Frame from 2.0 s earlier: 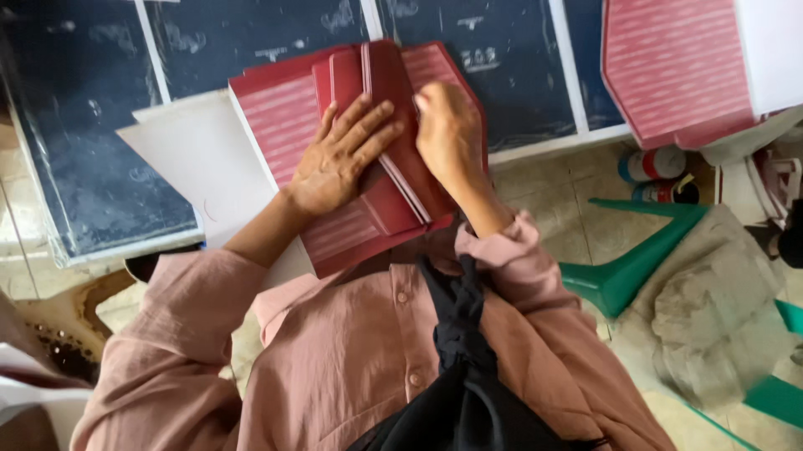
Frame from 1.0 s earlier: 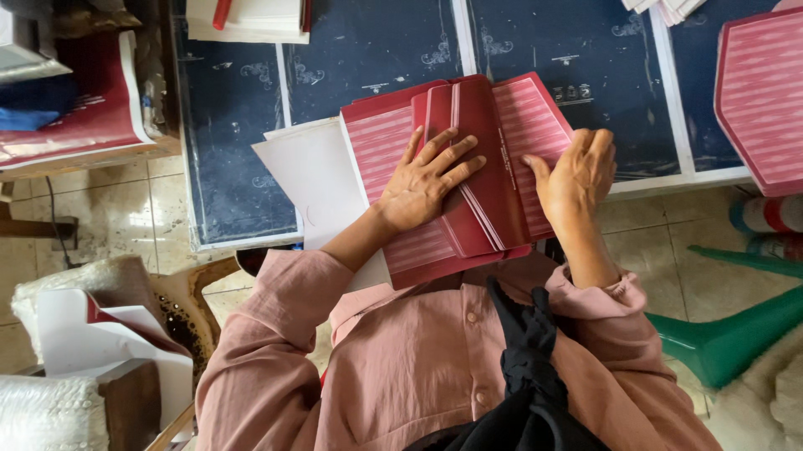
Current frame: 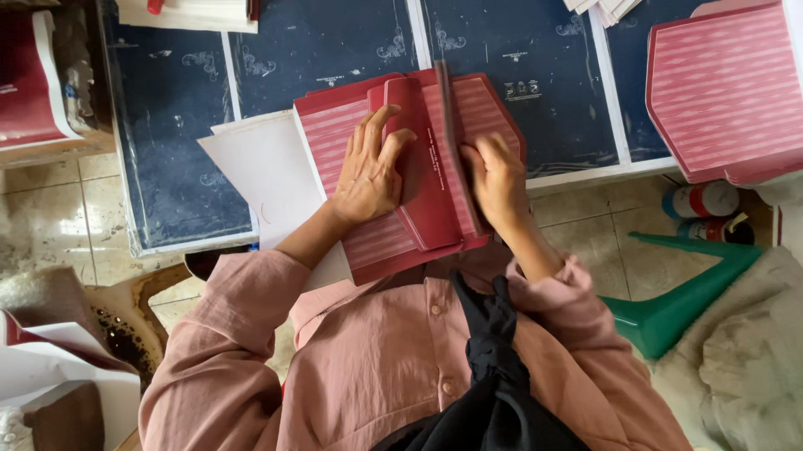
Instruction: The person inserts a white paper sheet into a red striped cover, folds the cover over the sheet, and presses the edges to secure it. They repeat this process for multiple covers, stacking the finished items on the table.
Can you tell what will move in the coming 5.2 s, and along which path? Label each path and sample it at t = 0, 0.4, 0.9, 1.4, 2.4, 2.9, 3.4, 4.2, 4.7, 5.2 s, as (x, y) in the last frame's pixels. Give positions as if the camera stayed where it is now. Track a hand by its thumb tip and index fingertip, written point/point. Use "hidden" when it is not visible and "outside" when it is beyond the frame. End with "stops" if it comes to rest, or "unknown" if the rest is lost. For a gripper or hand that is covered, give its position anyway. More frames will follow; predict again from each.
stack of red striped covers: (366, 182) (372, 175) (434, 131) (503, 15) (503, 15) hidden hidden hidden hidden hidden
thin bundle of red striped covers: hidden hidden hidden (396, 164) (394, 173) (509, 30) stops
thin bundle of red striped covers: hidden hidden hidden hidden hidden (394, 164) (371, 174) (549, 3) stops
thick stack of red striped covers with white flaps: (734, 90) (734, 90) (734, 90) (734, 90) (734, 90) (734, 90) (734, 90) (734, 90) outside outside
left hand: (389, 170)/(412, 135) (430, 149)/(392, 99) (453, 217)/(462, 150) (443, 200)/(449, 150) (381, 153)/(370, 112) (429, 181)/(438, 143) (427, 193)/(433, 157) (374, 150)/(366, 114) (382, 168)/(375, 134) (439, 163)/(415, 106)
right hand: (471, 150)/(469, 150) (423, 234)/(478, 185) (544, 161)/(558, 165) (486, 157)/(530, 130) (465, 143)/(478, 124) (547, 99)/(564, 87) (406, 180)/(454, 115) (716, 40)/(752, 45) outside outside

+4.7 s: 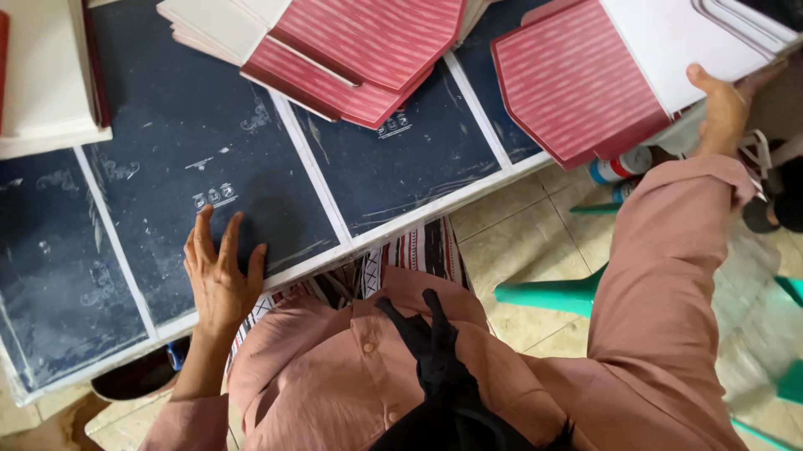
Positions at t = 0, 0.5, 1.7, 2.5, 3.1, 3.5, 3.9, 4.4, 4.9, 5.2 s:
thick stack of red striped covers with white flaps: (621, 69) (673, 73) (319, 162) (217, 206) (254, 237) (231, 247) (239, 241) (233, 237) (202, 260) (208, 253)
left hand: (261, 244)/(240, 215) (294, 235)/(246, 192) (271, 238)/(241, 183) (159, 274)/(139, 243) (323, 226)/(309, 184) (321, 225)/(307, 186) (285, 223)/(267, 188) (329, 256)/(320, 217) (255, 226)/(245, 190) (272, 229)/(271, 198)
right hand: (691, 67)/(787, 57) (657, 36)/(683, 28) (441, 159)/(469, 128) (383, 185)/(410, 156) (359, 203)/(384, 178) (324, 175)/(319, 168) (289, 206)/(296, 197) (346, 201)/(383, 169) (294, 196)/(291, 189) (314, 190)/(311, 182)

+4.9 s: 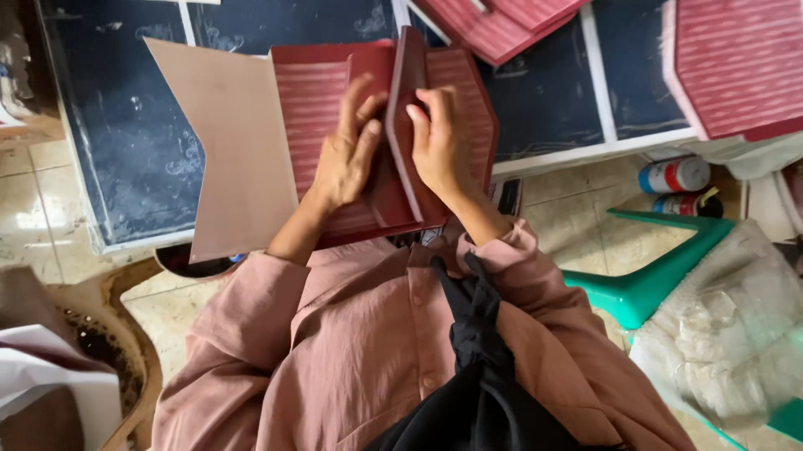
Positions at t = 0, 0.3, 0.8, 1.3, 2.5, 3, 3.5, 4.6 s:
thick stack of red striped covers with white flaps: (336, 144) (333, 138) (329, 145) (325, 142) (322, 127) (402, 29) outside (485, 83)
left hand: (380, 126)/(374, 84) (383, 136)/(394, 101) (377, 138)/(389, 108) (387, 133)/(366, 100) (454, 196)/(430, 123) (419, 210)/(399, 165) (339, 189)/(317, 148) (326, 132)/(261, 34)
right hand: (418, 106)/(418, 96) (430, 106)/(432, 96) (452, 78)/(450, 92) (448, 87)/(450, 84) (451, 116)/(469, 94) (548, 15)/(575, 4) outside (602, 179)/(656, 138)

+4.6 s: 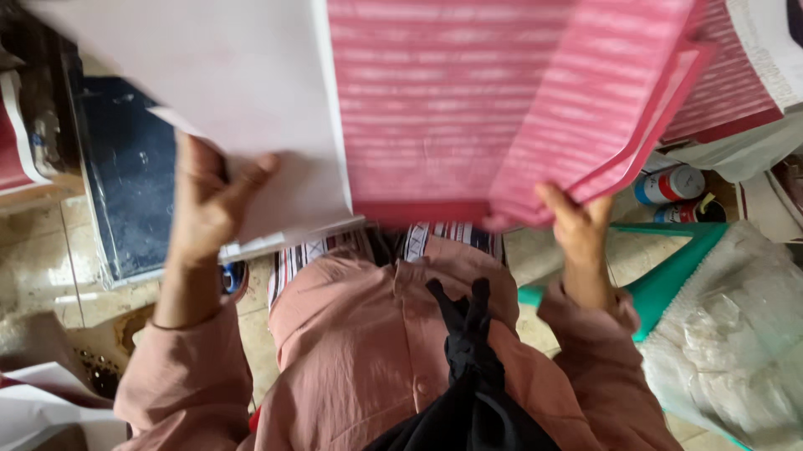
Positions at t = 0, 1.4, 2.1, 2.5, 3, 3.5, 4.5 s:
thick stack of red striped covers with white flaps: (414, 113) (369, 132) (399, 107) (344, 208) (361, 238) (357, 236) (354, 233)
left hand: (284, 161)/(225, 91) (300, 174)/(238, 133) (244, 151)/(237, 96) (310, 156)/(318, 150) (321, 142)/(314, 123) (329, 171)/(333, 155) (302, 191)/(306, 142)
right hand: (539, 187)/(578, 147) (479, 141)/(512, 113) (541, 46)/(578, 1) (391, 316)/(389, 297) (367, 156)/(361, 145) (372, 160)/(361, 149) (544, 50)/(539, 26)

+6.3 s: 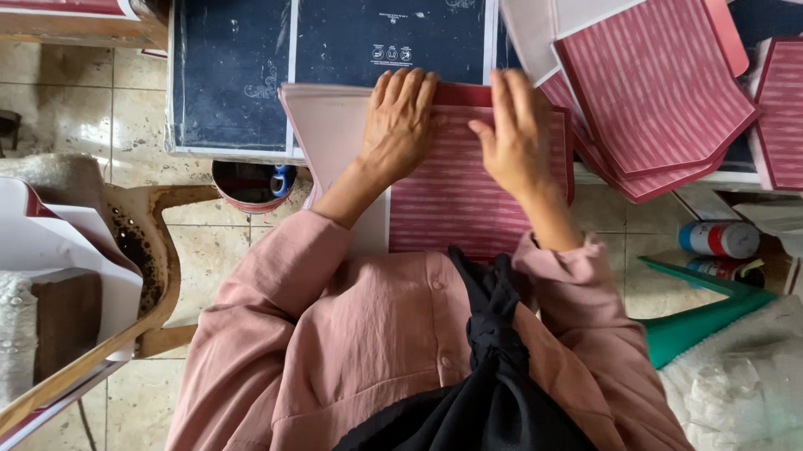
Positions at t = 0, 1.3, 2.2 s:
left hand: (438, 114)/(432, 80) (437, 87)/(429, 34) (417, 108)/(440, 83)

